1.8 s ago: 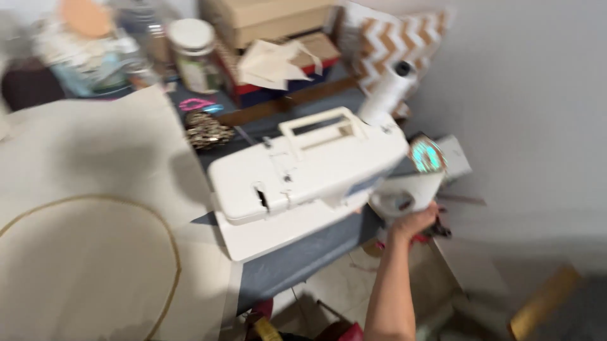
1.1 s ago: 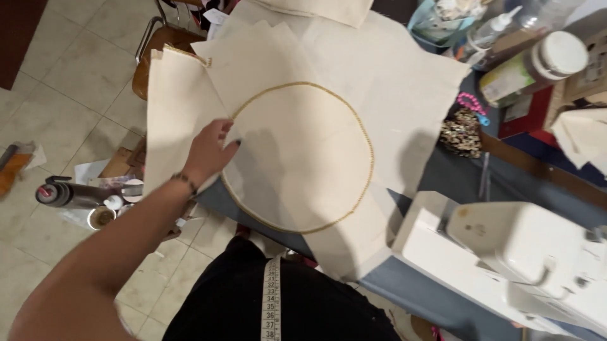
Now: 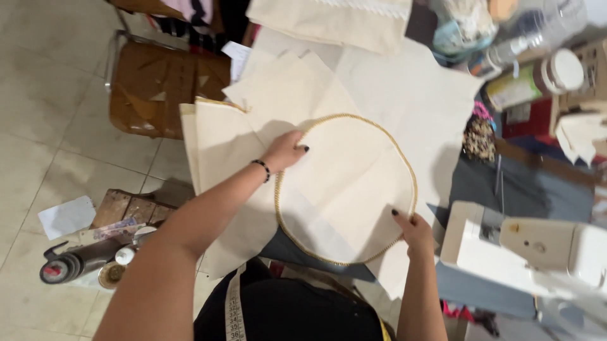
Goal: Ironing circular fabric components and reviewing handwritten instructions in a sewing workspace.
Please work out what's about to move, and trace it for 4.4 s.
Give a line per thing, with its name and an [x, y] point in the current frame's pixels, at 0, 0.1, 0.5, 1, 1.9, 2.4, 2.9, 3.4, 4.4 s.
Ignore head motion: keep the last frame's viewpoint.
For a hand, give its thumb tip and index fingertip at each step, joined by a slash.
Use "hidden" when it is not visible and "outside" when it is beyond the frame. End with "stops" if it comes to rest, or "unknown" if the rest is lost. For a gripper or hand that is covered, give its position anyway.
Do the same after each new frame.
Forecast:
round cream fabric with gold trim: [346, 189] [347, 189] [354, 207] [334, 250] outside outside outside outside [167, 76]
left hand: [309, 148]/[305, 136] [306, 148]/[307, 137] [287, 173]/[290, 169] [254, 253]/[255, 233] outside outside outside outside [144, 41]/[144, 38]
right hand: [397, 214]/[404, 215] [398, 212]/[405, 212] [416, 219]/[418, 210] [403, 251]/[406, 242] [80, 334]/[84, 324] outside outside outside [197, 120]/[205, 124]

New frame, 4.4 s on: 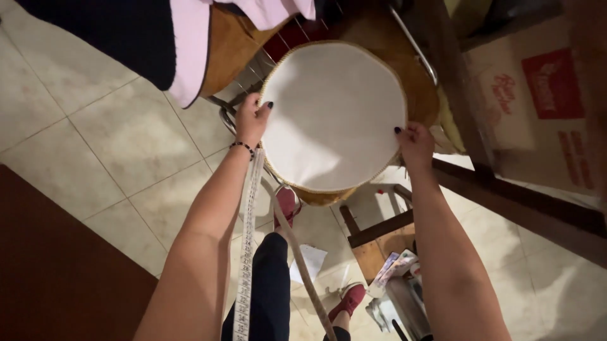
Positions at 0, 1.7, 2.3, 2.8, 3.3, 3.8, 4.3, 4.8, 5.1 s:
round cream fabric with gold trim: [332, 117] hidden hidden [352, 120] stops
handwritten notebook sheet: [308, 262] [304, 260] outside outside outside outside outside outside outside
right hand: [397, 130]/[406, 126] [318, 257]/[324, 251] outside outside outside outside outside outside outside

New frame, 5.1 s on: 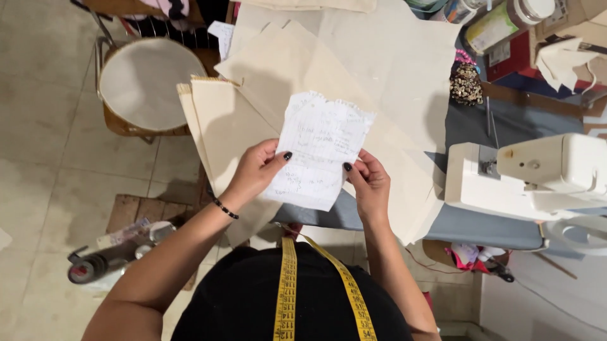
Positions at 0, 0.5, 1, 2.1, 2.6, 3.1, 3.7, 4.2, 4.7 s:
handwritten notebook sheet: [319, 152] [349, 139] [350, 149] [288, 153] [266, 148] [255, 124] [241, 123] [212, 115] [200, 112]
left hand: [291, 153]/[296, 150] [323, 148]/[324, 140] [323, 164]/[317, 151] [248, 179]/[251, 162] [226, 174]/[227, 156] [214, 157]/[214, 138] [202, 158]/[200, 139] [177, 161]/[171, 140] [162, 160]/[155, 135]
right hand: [345, 165]/[355, 150] [374, 150]/[379, 136] [375, 154]/[378, 139] [320, 151]/[322, 133] [301, 145]/[302, 126] [293, 167]/[291, 148] [281, 171]/[278, 162] [263, 162]/[258, 154] [256, 157]/[252, 150]

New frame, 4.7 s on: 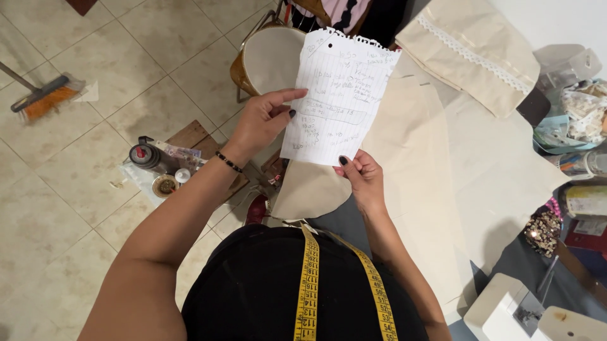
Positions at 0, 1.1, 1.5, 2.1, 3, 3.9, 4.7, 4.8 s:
handwritten notebook sheet: [338, 98] [236, 87] [292, 70] [348, 53] [370, 46] [356, 52] stops
black pen: hidden hidden hidden [376, 89] [375, 79] [409, 84] stops
long cream fabric panel: [417, 180] [417, 180] [403, 175] [421, 168] [424, 115] stops
left hand: [293, 110]/[303, 90] [217, 112]/[227, 90] [282, 99]/[283, 83] [332, 87]/[343, 66] [360, 90]/[359, 68] [355, 98]/[349, 73] stops
right hand: [344, 160]/[343, 153] [361, 175]/[357, 166] [383, 82]/[371, 72] [417, 110]/[413, 107] [390, 86]/[390, 79] [389, 74]/[390, 75] stops

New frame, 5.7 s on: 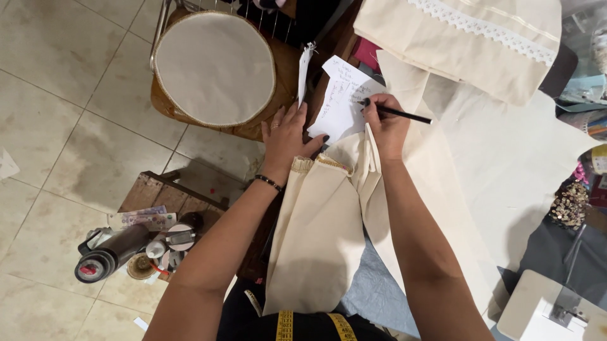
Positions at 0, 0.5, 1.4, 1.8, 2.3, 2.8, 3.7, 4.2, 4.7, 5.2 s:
handwritten notebook sheet: [304, 74] [275, 67] [243, 87] [237, 87] [228, 78] [202, 86] [189, 101] [190, 107] [190, 109] [205, 114]
black pen: [396, 112] [395, 113] [398, 113] [397, 112] [406, 113] [403, 108] [367, 72] [374, 93] [377, 99] [366, 108]
left hand: [325, 137]/[303, 103] [291, 125]/[279, 97] [216, 116]/[223, 99] [211, 118]/[216, 100] [198, 118]/[199, 84] [172, 128]/[167, 88] [147, 151]/[149, 117] [149, 157]/[152, 127] [151, 162]/[154, 128] [162, 160]/[166, 129]
right hand: [369, 102]/[370, 103] [368, 102]/[368, 104] [372, 100]/[371, 103] [373, 101]/[372, 103] [380, 98]/[378, 102] [376, 94]/[377, 90] [361, 108]/[367, 98] [377, 115]/[384, 107] [388, 89]/[382, 81] [376, 104]/[370, 107]

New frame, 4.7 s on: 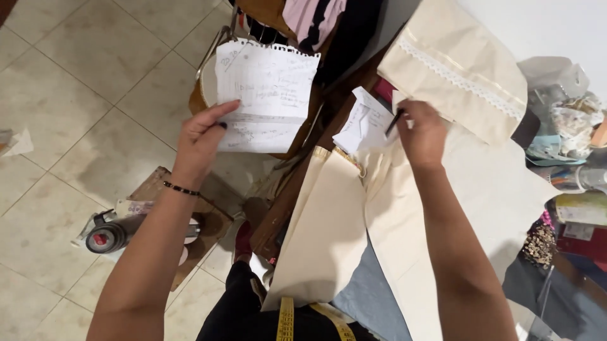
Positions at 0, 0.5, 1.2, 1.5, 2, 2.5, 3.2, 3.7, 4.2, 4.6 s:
handwritten notebook sheet: [265, 97] [273, 103] [295, 108] [269, 106] [292, 114] [338, 143] [375, 177] [395, 200] [388, 201] [392, 208]
black pen: [394, 122] [382, 131] stops
left hand: [224, 131]/[236, 105] [231, 132]/[242, 108] [245, 133]/[253, 97] [251, 123]/[269, 125] [272, 138]/[279, 131] [278, 159]/[281, 150] [333, 152]/[332, 144] [346, 176]/[344, 169] [339, 183]/[337, 176] [346, 193]/[343, 184]
right hand: [404, 115]/[400, 108] [391, 128]/[386, 130] [318, 126]/[320, 110] [274, 177]/[262, 149] [352, 134]/[361, 126] [398, 143]/[402, 143] [428, 172]/[433, 170] [448, 202]/[454, 195] [421, 223]/[423, 218] [424, 230]/[428, 224]

